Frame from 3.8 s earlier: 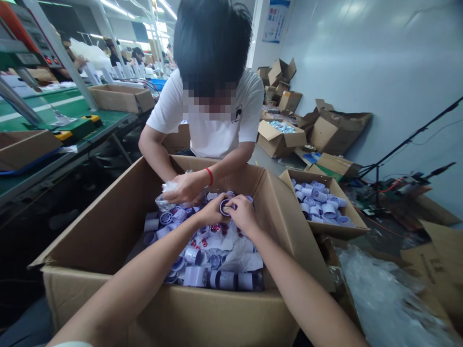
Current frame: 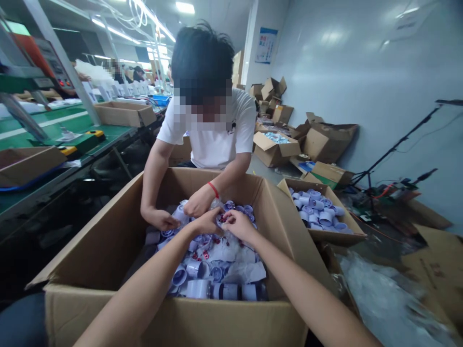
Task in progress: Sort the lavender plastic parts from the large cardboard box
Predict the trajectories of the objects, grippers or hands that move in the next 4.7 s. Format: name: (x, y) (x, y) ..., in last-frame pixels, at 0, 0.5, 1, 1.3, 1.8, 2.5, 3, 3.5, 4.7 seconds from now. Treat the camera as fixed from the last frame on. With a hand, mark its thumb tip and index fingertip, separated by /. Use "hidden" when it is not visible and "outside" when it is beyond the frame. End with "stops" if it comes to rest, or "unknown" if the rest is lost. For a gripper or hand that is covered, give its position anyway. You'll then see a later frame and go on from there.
lavender plastic cup-shaped part: (221, 222) (225, 223) (228, 221) (233, 205) hidden hidden hidden hidden hidden
lavender plastic cup-shaped part: hidden hidden hidden hidden (225, 223) (223, 219) (223, 215) (222, 221) (219, 240)
small clear plastic bag: hidden hidden hidden hidden (225, 223) (224, 217) (224, 213) (222, 219) (220, 240)
left hand: (220, 235)/(225, 217) (221, 236)/(229, 221) (224, 234)/(233, 210) (224, 237)/(233, 213) (227, 229)/(232, 221) (225, 215)/(232, 206) (227, 211)/(231, 206) (226, 223)/(229, 212) (223, 248)/(227, 228)
right hand: (223, 225)/(221, 221) (225, 229)/(223, 224) (227, 220)/(228, 214) (236, 214)/(235, 205) (233, 216)/(231, 210) (232, 218)/(231, 213) (237, 213)/(236, 209) (241, 206)/(242, 203) (251, 199)/(254, 199)

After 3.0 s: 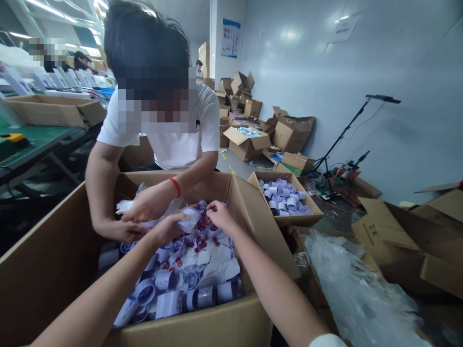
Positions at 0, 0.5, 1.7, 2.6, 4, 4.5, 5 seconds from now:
lavender plastic cup-shaped part: (189, 220) (190, 226) (189, 246) (193, 235) (191, 231) (189, 236) (193, 238)
small clear plastic bag: (190, 218) (190, 224) (190, 246) (194, 233) (189, 218) (262, 188) hidden
left hand: (192, 216)/(199, 208) (194, 227)/(198, 215) (192, 254)/(198, 232) (199, 224)/(189, 230) (187, 207)/(202, 216) (197, 216)/(202, 227) (204, 228)/(205, 231)
right hand: (206, 214)/(204, 211) (210, 207)/(210, 204) (214, 200)/(219, 199) (216, 201)/(213, 201) (199, 212)/(191, 214) (284, 194)/(277, 197) unknown

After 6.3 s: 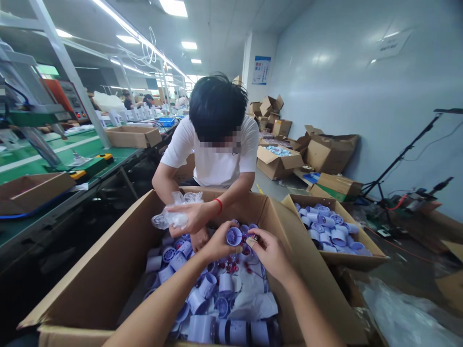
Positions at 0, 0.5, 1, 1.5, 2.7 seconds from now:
lavender plastic cup-shaped part: (234, 236) (235, 242) (236, 249) (236, 250) (239, 254)
small dark red ring: (252, 237) (244, 246) (239, 250) (236, 250) (239, 254)
left hand: (241, 251)/(239, 229) (238, 257)/(236, 236) (239, 264)/(240, 245) (237, 268)/(243, 246) (238, 267)/(249, 249)
right hand: (248, 240)/(245, 234) (243, 252)/(234, 245) (244, 253)/(232, 249) (242, 254)/(230, 255) (238, 253)/(236, 236)

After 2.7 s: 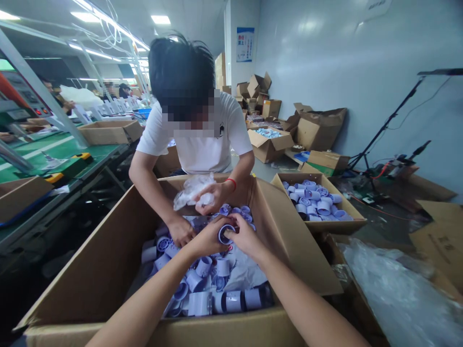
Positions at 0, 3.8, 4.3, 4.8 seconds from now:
lavender plastic cup-shaped part: (226, 234) hidden (199, 250) (193, 249)
right hand: (225, 233)/(223, 218) (207, 228)/(208, 233) (206, 232)/(209, 227) (209, 235)/(214, 235)

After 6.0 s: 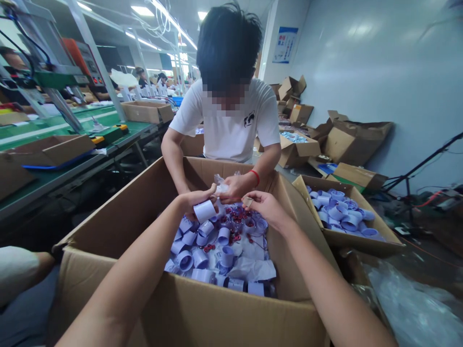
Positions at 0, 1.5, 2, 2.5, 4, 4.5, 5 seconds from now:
lavender plastic cup-shaped part: (205, 210) (216, 223) (220, 222) (216, 223) (218, 223) stops
left hand: (220, 187)/(214, 210) (212, 236)/(224, 224) (214, 234)/(228, 223) (226, 223)/(223, 218) (232, 219)/(225, 224) unknown
right hand: (240, 201)/(243, 199) (231, 211)/(238, 215) (231, 216)/(235, 218) (232, 216)/(238, 219) (230, 215)/(231, 216) (228, 220)/(227, 220) (225, 237)/(223, 242)

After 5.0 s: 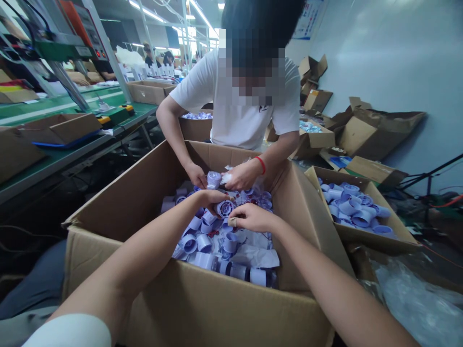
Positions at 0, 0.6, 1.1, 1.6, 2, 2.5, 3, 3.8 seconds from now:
lavender plastic cup-shaped part: (225, 208) (227, 207) (228, 206) (229, 205) (230, 202) stops
left hand: (237, 201)/(233, 208) (239, 198)/(238, 202) (239, 199)/(237, 204) (239, 194)/(241, 198) (238, 190)/(239, 199) (240, 192)/(242, 197) (246, 198)/(246, 199) (245, 190)/(241, 202)
right hand: (230, 224)/(227, 228) (228, 217)/(226, 224) (233, 213)/(232, 212) (238, 202)/(231, 198) (238, 203)/(232, 199) (239, 201)/(233, 203) (234, 199)/(234, 202) (237, 201)/(236, 208)

